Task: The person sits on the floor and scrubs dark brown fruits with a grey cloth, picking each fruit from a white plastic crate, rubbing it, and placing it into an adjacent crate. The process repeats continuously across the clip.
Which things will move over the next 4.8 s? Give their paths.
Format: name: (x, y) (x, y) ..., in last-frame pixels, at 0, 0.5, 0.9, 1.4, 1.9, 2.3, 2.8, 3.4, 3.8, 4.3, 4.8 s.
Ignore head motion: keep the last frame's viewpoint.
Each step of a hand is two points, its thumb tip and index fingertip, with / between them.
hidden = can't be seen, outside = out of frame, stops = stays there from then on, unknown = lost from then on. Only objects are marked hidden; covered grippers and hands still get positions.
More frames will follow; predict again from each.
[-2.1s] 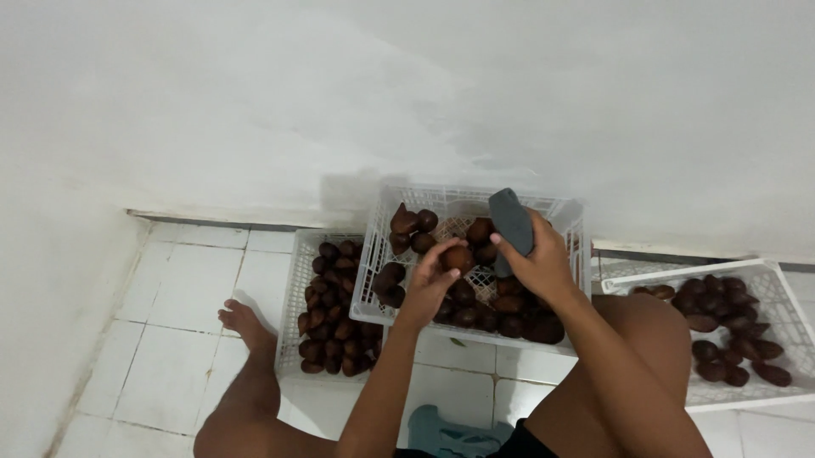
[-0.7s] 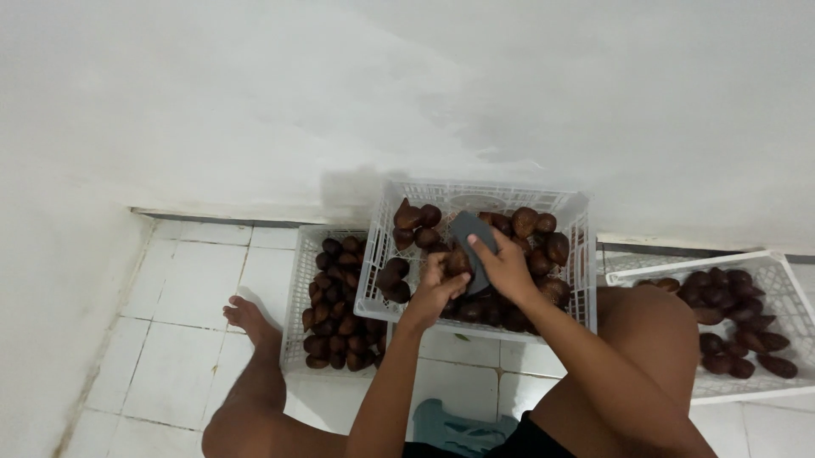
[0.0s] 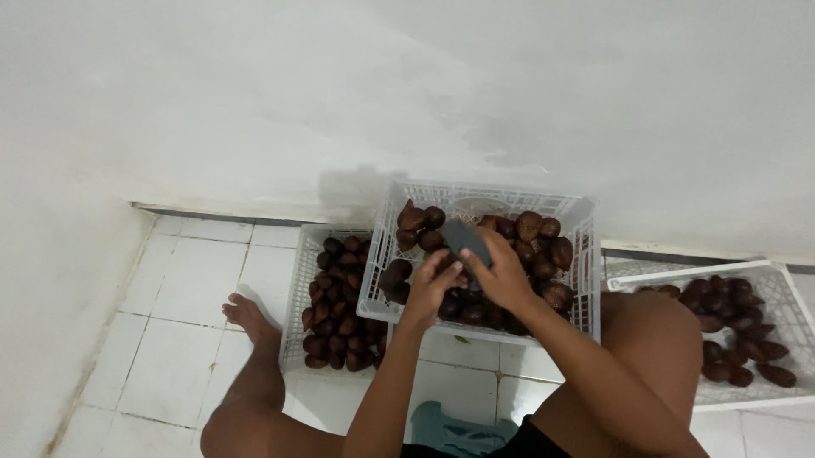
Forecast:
grey cloth: (466, 243) (487, 240) (460, 250) (472, 247) (471, 247) (462, 254) (483, 239) (472, 244) (459, 253) (478, 240) (470, 250)
dark brown fruit: (452, 265) (460, 256) (455, 270) (457, 267) (462, 271) (466, 269) (470, 267) (463, 268) (464, 268) (465, 267) (459, 273)
right hand: (463, 249)/(463, 232) (485, 246)/(491, 221) (458, 262)/(456, 237) (471, 256)/(475, 230) (473, 243)/(469, 232) (457, 264)/(459, 237) (485, 227)/(483, 222) (474, 246)/(470, 235) (459, 271)/(459, 244) (483, 243)/(479, 228) (472, 260)/(471, 236)

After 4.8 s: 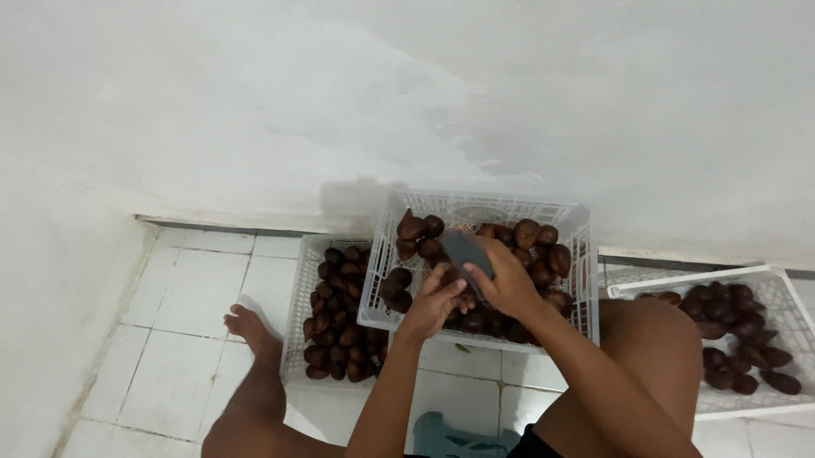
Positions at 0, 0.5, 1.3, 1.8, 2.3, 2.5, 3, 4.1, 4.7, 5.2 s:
right hand: (468, 265)/(466, 242) (454, 283)/(454, 257) (459, 280)/(460, 253) (482, 264)/(480, 244) (479, 257)/(475, 241) (477, 265)/(477, 243) (475, 261)/(473, 243) (468, 269)/(467, 248) (461, 277)/(463, 253) (459, 285)/(460, 259)

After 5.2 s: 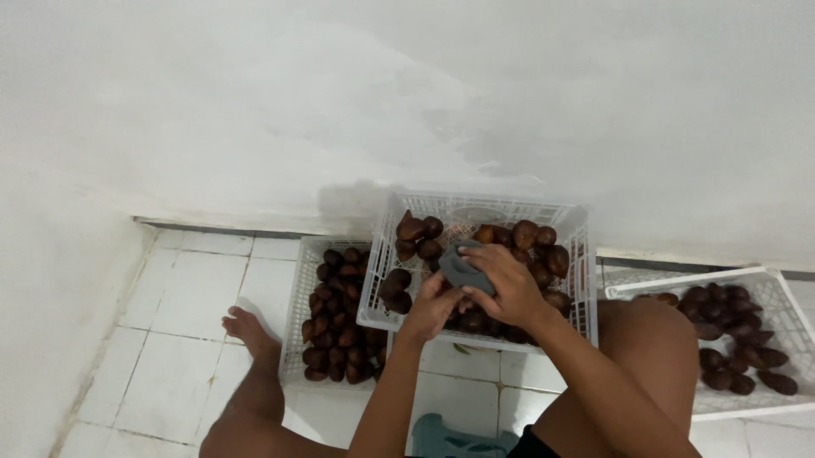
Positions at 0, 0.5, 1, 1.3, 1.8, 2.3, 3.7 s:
grey cloth: (463, 266) (471, 263) (481, 253) (474, 265) (482, 257) (494, 249) (468, 255)
right hand: (460, 284)/(461, 259) (465, 274)/(468, 247) (483, 255)/(480, 240) (464, 277)/(470, 260) (466, 265)/(484, 260) (484, 249)/(500, 258) (466, 272)/(466, 249)

